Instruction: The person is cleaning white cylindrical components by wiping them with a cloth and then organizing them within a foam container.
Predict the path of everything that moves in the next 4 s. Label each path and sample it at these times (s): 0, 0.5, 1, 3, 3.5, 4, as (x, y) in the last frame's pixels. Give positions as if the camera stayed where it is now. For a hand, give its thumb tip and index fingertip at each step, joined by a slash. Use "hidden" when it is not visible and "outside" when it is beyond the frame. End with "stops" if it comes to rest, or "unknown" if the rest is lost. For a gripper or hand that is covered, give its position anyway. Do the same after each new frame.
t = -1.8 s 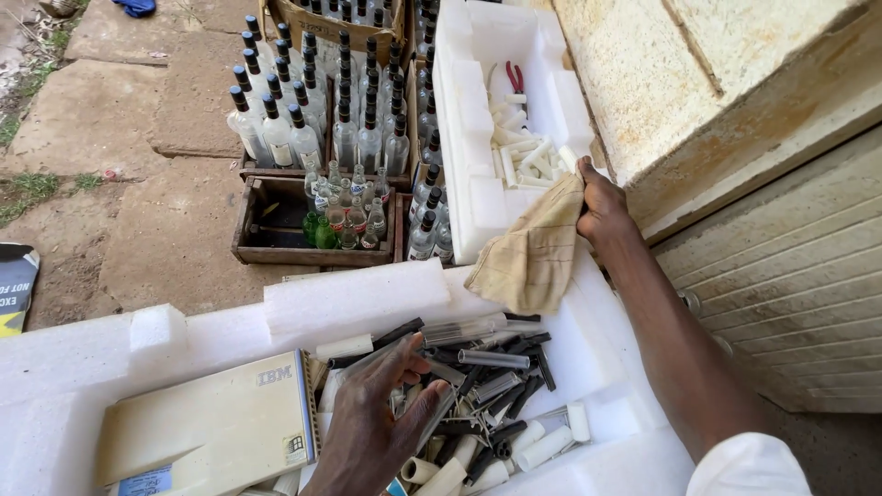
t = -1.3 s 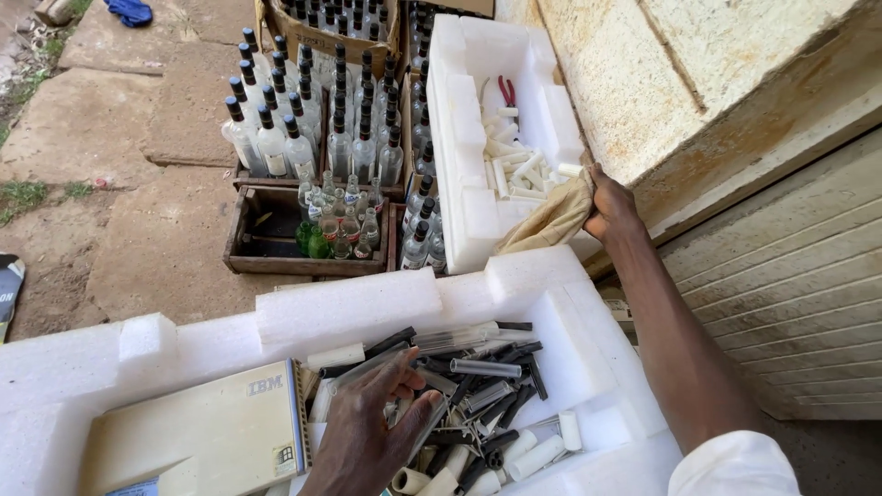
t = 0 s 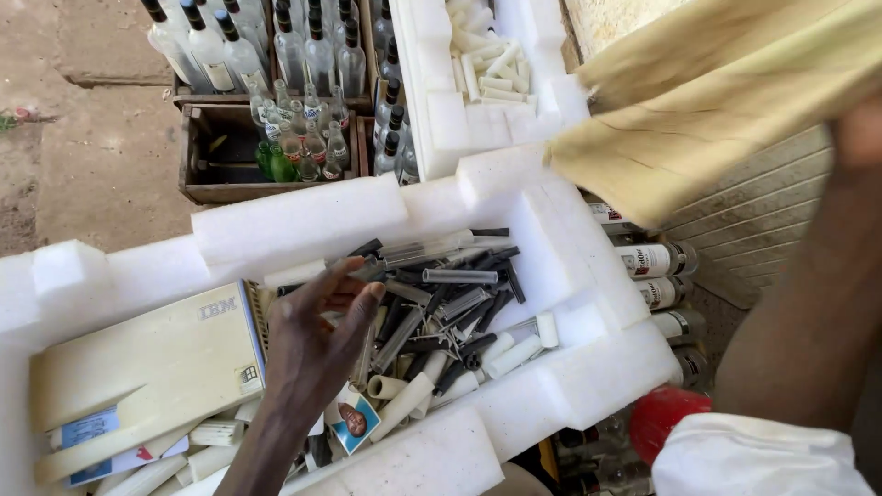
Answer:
small white foam container: (493, 62) (493, 62) (493, 62) (496, 7) (495, 2) (467, 30)
left hand: (378, 296)/(365, 267) (336, 263)/(331, 248) (355, 288)/(348, 268) unknown

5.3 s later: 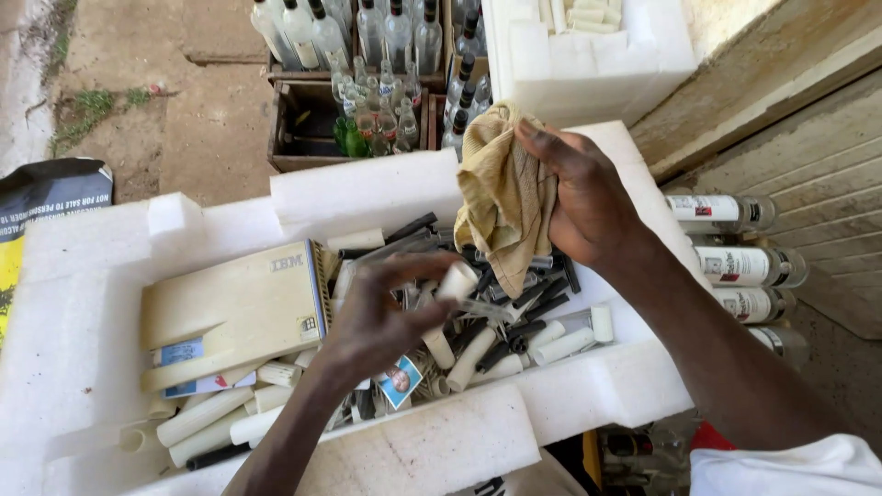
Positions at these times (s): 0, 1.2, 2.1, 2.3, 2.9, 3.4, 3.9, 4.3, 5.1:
beige wiping cloth: (503, 193) (332, 253) (348, 268) (370, 239) (397, 259) (360, 242) (380, 280) (435, 296) (425, 277)
white plastic tube: (456, 284) (355, 228) (369, 234) (349, 277) (356, 274) (362, 272) (365, 238) (391, 246) (385, 224)
left hand: (451, 309)/(456, 259) (307, 237)/(337, 235) (319, 216)/(365, 202) (323, 211)/(357, 194) (341, 201)/(365, 199) (330, 215)/(342, 181) (315, 232)/(323, 176) (391, 262)/(340, 165) (427, 276)/(370, 187)
right hand: (521, 133)/(498, 137) (345, 279)/(343, 271) (354, 292)/(334, 264) (365, 263)/(341, 227) (389, 270)/(375, 218) (363, 255)/(343, 243) (363, 281)/(349, 243) (396, 244)/(409, 205) (408, 254)/(381, 251)

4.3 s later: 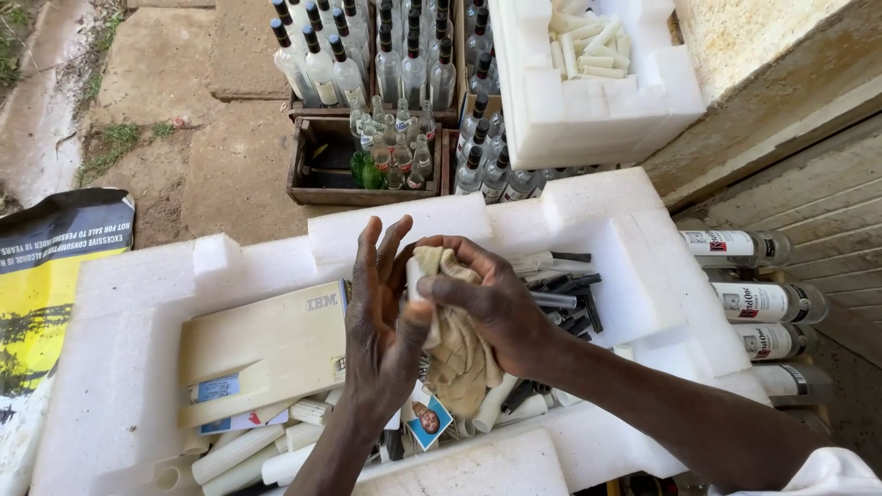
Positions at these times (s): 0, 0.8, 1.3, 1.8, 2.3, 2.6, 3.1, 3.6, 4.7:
beige wiping cloth: (458, 338) (452, 322) (461, 301) (470, 318) (482, 337) (463, 300) (485, 337) (487, 341) (443, 363)
white plastic tube: (419, 292) (407, 270) (419, 278) (427, 272) (445, 281) (427, 273) (413, 275) (438, 295) (433, 290)
left hand: (426, 313)/(374, 218) (451, 319)/(396, 234) (450, 330)/(417, 241) (460, 315)/(401, 227) (471, 329)/(429, 224) (455, 330)/(421, 246) (444, 321)/(398, 230) (455, 340)/(430, 249) (451, 329)/(410, 250)
right hand: (424, 290)/(430, 248) (437, 300)/(410, 297) (430, 318)/(432, 295) (448, 261)/(444, 261) (467, 240)/(417, 281) (430, 297)/(421, 291) (442, 298)/(416, 309) (456, 273)/(410, 288) (426, 316)/(447, 324)

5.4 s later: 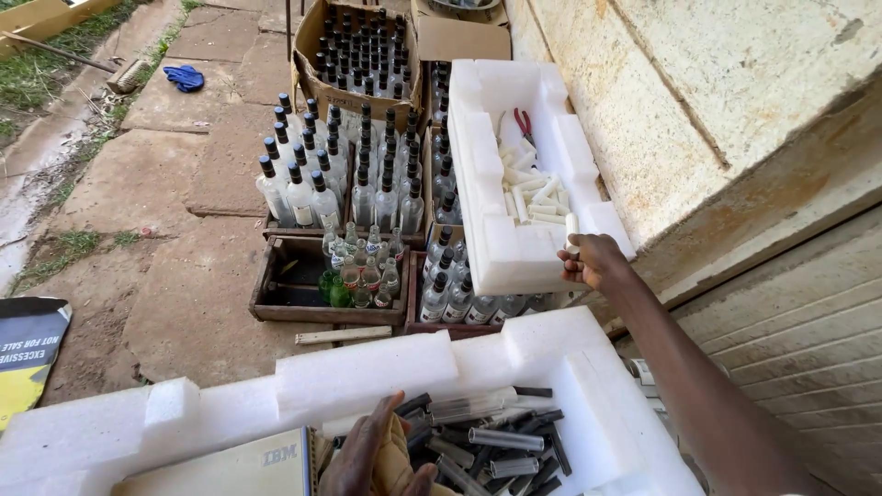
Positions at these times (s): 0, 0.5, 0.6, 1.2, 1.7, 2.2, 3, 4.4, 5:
beige wiping cloth: (395, 462) (394, 472) (398, 469) (508, 374) (501, 386) (502, 386) (433, 442) (463, 467) (427, 415)
short white plastic tube: hidden hidden hidden hidden outside (427, 485) (410, 474) (424, 462) (424, 477)
left hand: (435, 460)/(397, 387) (395, 431)/(355, 384) (377, 418)/(349, 385) outside outside/(450, 465) (419, 493)/(432, 448) (422, 480)/(419, 444) (408, 462)/(423, 424) outside/(440, 426)
right hand: (572, 240)/(567, 242) (564, 248)/(529, 246) (498, 382)/(460, 323) (499, 353)/(477, 341) (498, 344)/(477, 351) (497, 345)/(480, 350) (428, 438)/(422, 403) (440, 398)/(417, 425) (422, 444)/(417, 378)

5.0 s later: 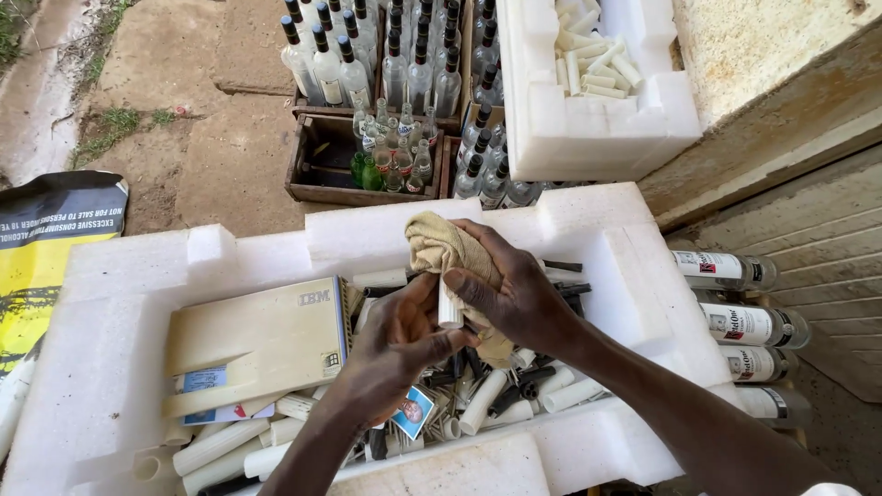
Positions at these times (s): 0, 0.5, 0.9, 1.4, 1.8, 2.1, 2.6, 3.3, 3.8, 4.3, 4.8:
beige wiping cloth: (455, 259) (453, 268) (462, 260) (474, 247) (457, 276) (466, 252) (443, 273) (447, 282) (474, 306) (468, 250) (451, 280)
short white plastic tube: (449, 303) (466, 325) (456, 311) (476, 319) (441, 300) (463, 312) hidden hidden (454, 302) (462, 314) hidden
left hand: (466, 334)/(467, 273) (467, 345)/(465, 322) (467, 340)/(461, 275) (484, 349)/(466, 300) (458, 331)/(444, 277) (472, 336)/(458, 277) (459, 333)/(446, 278) (458, 328)/(442, 278) (464, 328)/(444, 270) (471, 341)/(456, 277) (455, 336)/(445, 286)
right hand: (449, 280)/(446, 227) (443, 298)/(431, 261) (452, 286)/(439, 268) (459, 274)/(449, 239) (443, 301)/(428, 262) (450, 275)/(439, 264) (435, 317)/(423, 260) (435, 319)/(419, 265) (456, 260)/(428, 283) (447, 272)/(437, 259) (434, 309)/(426, 269)

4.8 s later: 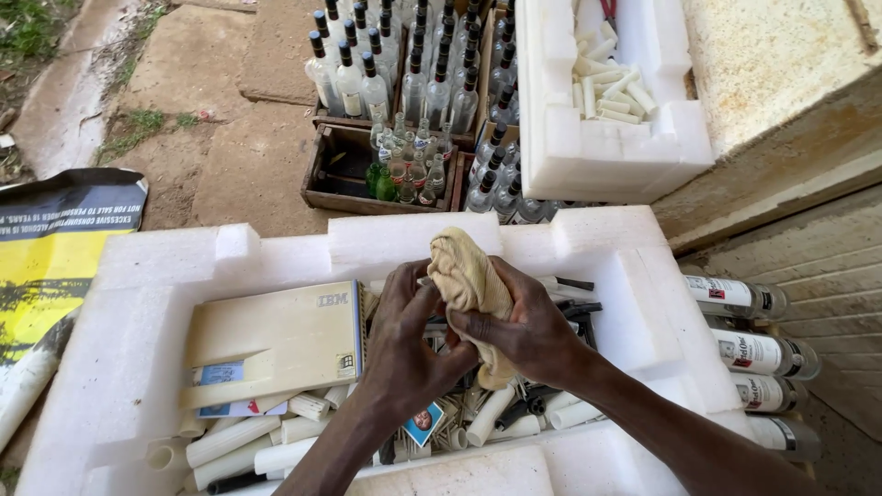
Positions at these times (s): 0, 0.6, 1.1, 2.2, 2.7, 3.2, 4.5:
beige wiping cloth: (469, 285) (473, 285) (482, 292) (489, 273) (476, 277) (483, 286) (486, 274)
short white plastic tube: hidden hidden (465, 302) (476, 317) (465, 309) (455, 301) (469, 310)
left hand: (468, 341)/(461, 291) (469, 331)/(458, 289) (470, 333)/(458, 273) (480, 342)/(467, 280) (474, 348)/(465, 290) (469, 332)/(452, 281) (473, 338)/(459, 278)
right hand: (451, 312)/(443, 274) (459, 315)/(443, 276) (471, 282)/(443, 279) (466, 279)/(453, 285) (450, 310)/(447, 273) (457, 310)/(438, 290) (466, 289)/(447, 281)

